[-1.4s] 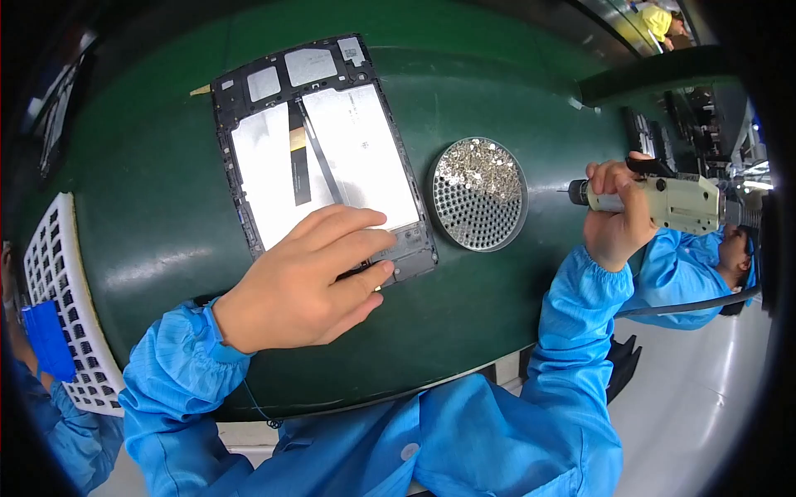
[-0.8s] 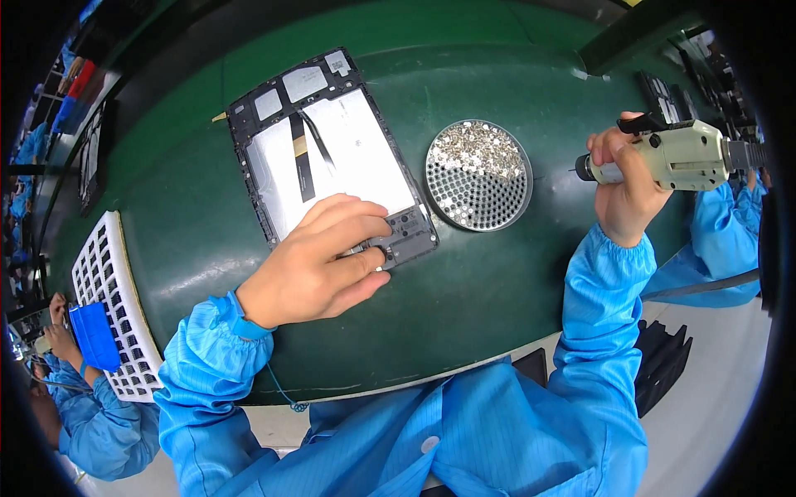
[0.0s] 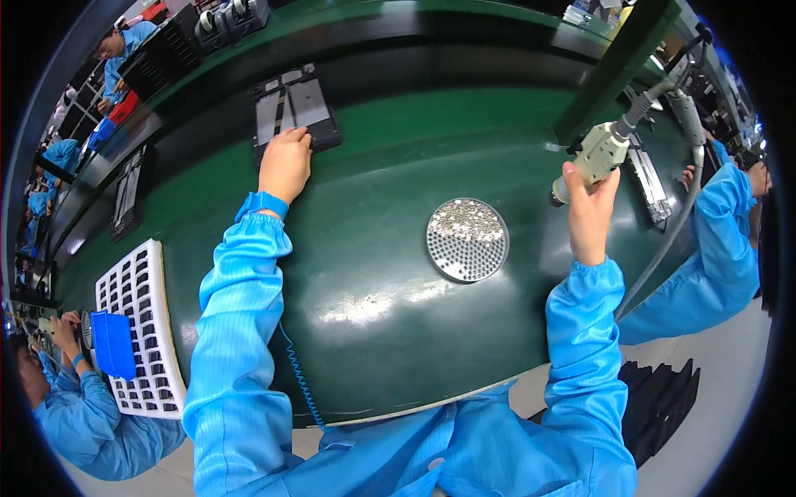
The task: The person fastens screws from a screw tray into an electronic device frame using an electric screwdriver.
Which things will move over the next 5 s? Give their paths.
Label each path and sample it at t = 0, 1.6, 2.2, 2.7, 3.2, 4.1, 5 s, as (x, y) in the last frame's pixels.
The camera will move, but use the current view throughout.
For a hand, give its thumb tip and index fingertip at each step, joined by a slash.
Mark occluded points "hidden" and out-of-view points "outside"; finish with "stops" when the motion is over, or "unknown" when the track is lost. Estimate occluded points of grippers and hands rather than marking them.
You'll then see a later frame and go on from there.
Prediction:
black tablet frame with silver plate: (294, 116) (245, 141) stops
round perforated screw tray: (468, 240) (375, 281) (387, 280) stops
cream electric screwdriver: (595, 159) (546, 172) stops
left hand: (308, 153)/(308, 136) (368, 366)/(365, 326) (413, 342)/(396, 281) (428, 329)/(404, 262) (425, 334)/(401, 269) (433, 337)/(402, 272) (432, 338)/(402, 273)
right hand: (569, 167)/(588, 152) (390, 333)/(404, 239) (411, 327)/(400, 223) (428, 303)/(418, 209) (432, 294)/(417, 210) (442, 290)/(422, 210) (438, 288)/(419, 211)

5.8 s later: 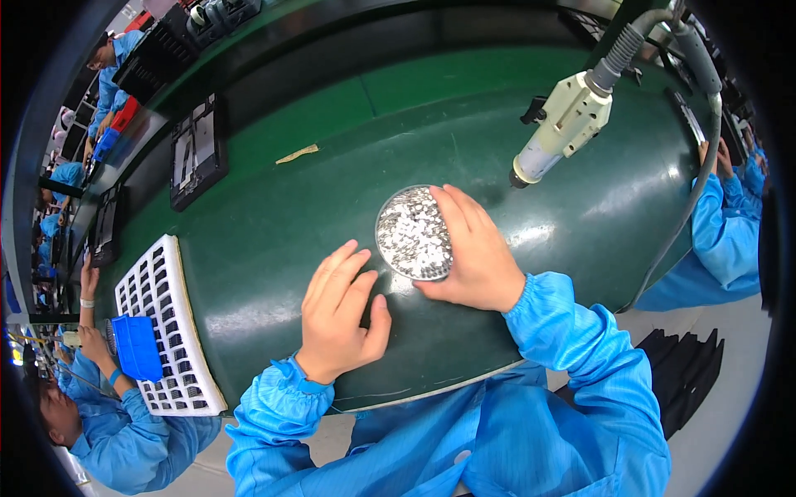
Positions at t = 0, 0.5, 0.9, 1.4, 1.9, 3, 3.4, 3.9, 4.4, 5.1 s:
round perforated screw tray: (417, 234) (424, 235) (423, 244) (420, 243) (420, 244) (420, 244) (419, 242) (417, 242) (455, 261) (456, 246)
left hand: (373, 299)/(375, 278) (394, 303)/(392, 274) (455, 322)/(442, 246) (459, 343)/(448, 266) (458, 309)/(456, 245) (449, 333)/(450, 267) (450, 323)/(453, 254) (428, 318)/(445, 277) (367, 269)/(375, 238) (373, 270)/(379, 238)
right hand: (423, 286)/(429, 196) (433, 282)/(437, 197) (445, 295)/(445, 187) (443, 290)/(440, 190) (443, 289)/(438, 190) (442, 289)/(437, 194) (441, 290)/(435, 192) (417, 289)/(427, 198) (467, 310)/(452, 191) (475, 293)/(449, 182)

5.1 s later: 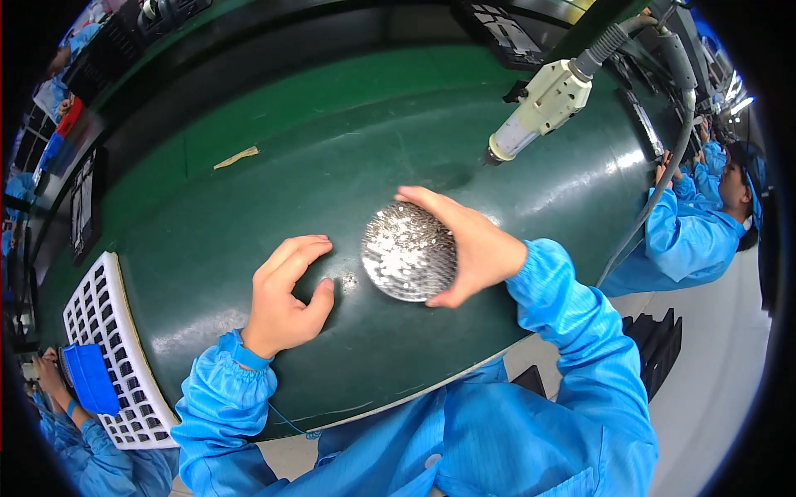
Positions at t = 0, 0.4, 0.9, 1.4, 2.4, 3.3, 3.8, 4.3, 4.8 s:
round perforated screw tray: (410, 251) (409, 249) (402, 250) (384, 255) (390, 253) (401, 274) (436, 218) (439, 212) (446, 233)
cream electric screwdriver: (542, 108) (542, 108) (542, 108) (542, 108) (542, 108) (546, 113) (586, 172) (569, 201) (578, 206)
left hand: (323, 281)/(328, 247) (340, 285)/(340, 242) (346, 299)/(340, 205) (373, 307)/(363, 200) (382, 305)/(379, 202) (389, 330)/(382, 214) (416, 265)/(435, 163) (421, 265)/(436, 162) (449, 231)/(441, 177)
right hand: (432, 299)/(402, 184) (435, 297)/(407, 185) (425, 292)/(386, 188) (462, 279)/(436, 184) (425, 232)/(418, 226) (498, 137)/(500, 93) (557, 191)/(537, 131) (542, 217)/(537, 170) (548, 221)/(549, 174)

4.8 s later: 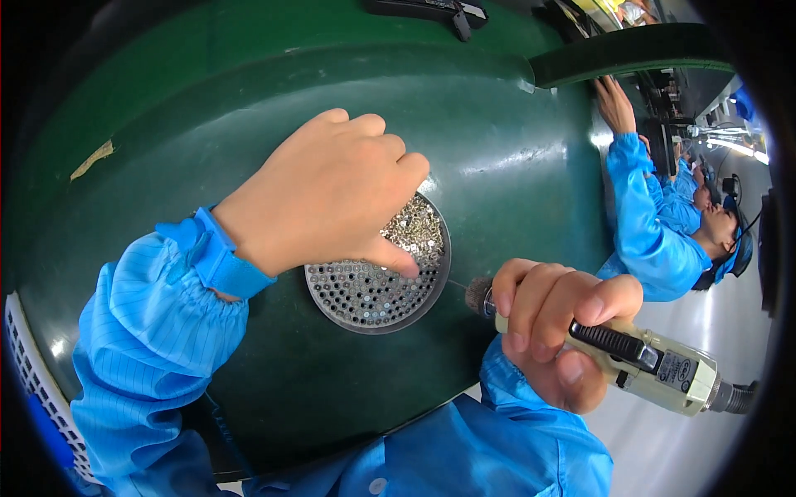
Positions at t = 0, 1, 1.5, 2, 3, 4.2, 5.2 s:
black tablet frame with silver plate: (423, 5) (423, 5) (423, 5) (423, 5) (423, 5) (126, 301) (145, 304)
cream electric screwdriver: (609, 348) (606, 350) (593, 339) (599, 351) (671, 417) (674, 384) (650, 291)
left hand: (392, 269)/(390, 186) (418, 272)/(394, 206) (402, 264)/(388, 200) (449, 222)/(400, 209) (355, 197)/(387, 97) (139, 371)/(130, 342) (263, 408)/(269, 389)
right hand: (566, 377)/(601, 305) (582, 388)/(615, 314) (556, 376)/(588, 295) (555, 386)/(590, 309) (632, 424)/(688, 356) (626, 341)/(660, 269) (652, 280)/(669, 205)

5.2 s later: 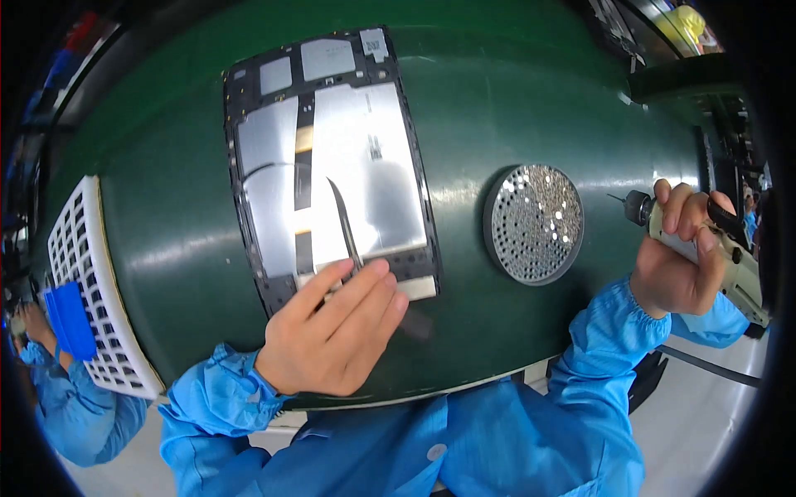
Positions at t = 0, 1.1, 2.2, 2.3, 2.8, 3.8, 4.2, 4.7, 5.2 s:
black tablet frame with silver plate: (330, 171) (331, 178) (370, 186) (369, 189) (370, 193) (372, 183) stops
cream electric screwdriver: (703, 248) (699, 259) (649, 364) (626, 369) (604, 342) (681, 335) (683, 280) (671, 259) (675, 273)
left hand: (377, 318)/(392, 298) (393, 300)/(405, 277) (440, 317)/(458, 292) (443, 320)/(464, 296) (453, 318)/(467, 298) (444, 317)/(468, 290) (433, 318)/(466, 296) (427, 314)/(462, 297) (423, 327)/(441, 311)
right hand: (704, 241)/(712, 183) (671, 243)/(682, 186) (607, 388)/(644, 332) (583, 390)/(616, 344) (568, 374)/(598, 323) (652, 347)/(678, 285) (649, 288)/(672, 231) (632, 264)/(653, 207) (648, 289)/(672, 228)

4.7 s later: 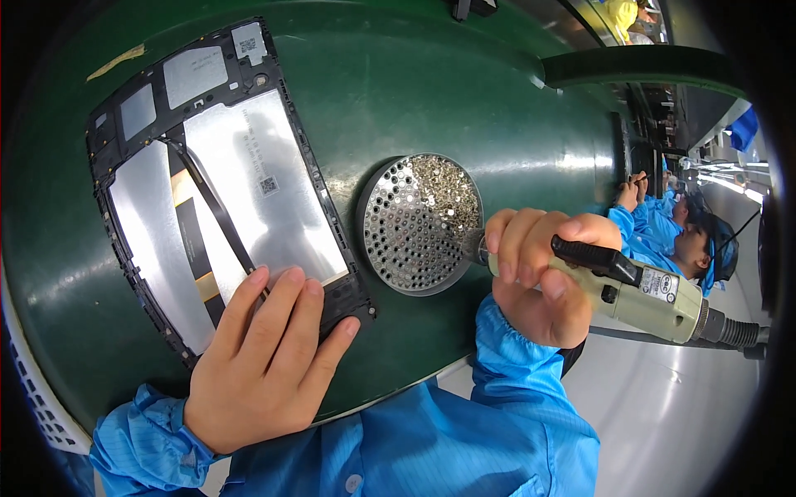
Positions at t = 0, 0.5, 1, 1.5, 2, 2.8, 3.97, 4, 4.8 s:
black tablet frame with silver plate: (224, 196) (224, 196) (224, 196) (224, 196) (224, 196) (224, 196) (216, 214) (216, 214) (79, 68)
cream electric screwdriver: (601, 283) (607, 303) (516, 466) (608, 289) (601, 290) (439, 496) (614, 363) (623, 344) (625, 242)
left hand: (306, 347)/(341, 328) (303, 364)/(318, 348) (310, 363)/(317, 348) (300, 361)/(312, 346) (298, 362)/(310, 348) (309, 360)/(312, 346) (297, 367)/(294, 355) (297, 366)/(294, 354) (72, 160)/(81, 105)
right hand: (547, 289)/(578, 221) (569, 320)/(604, 248) (481, 475)/(530, 444) (562, 288)/(589, 219) (543, 283)/(573, 222) outside/(422, 480) (585, 374)/(633, 305) (593, 350)/(635, 276) (589, 223)/(605, 184)

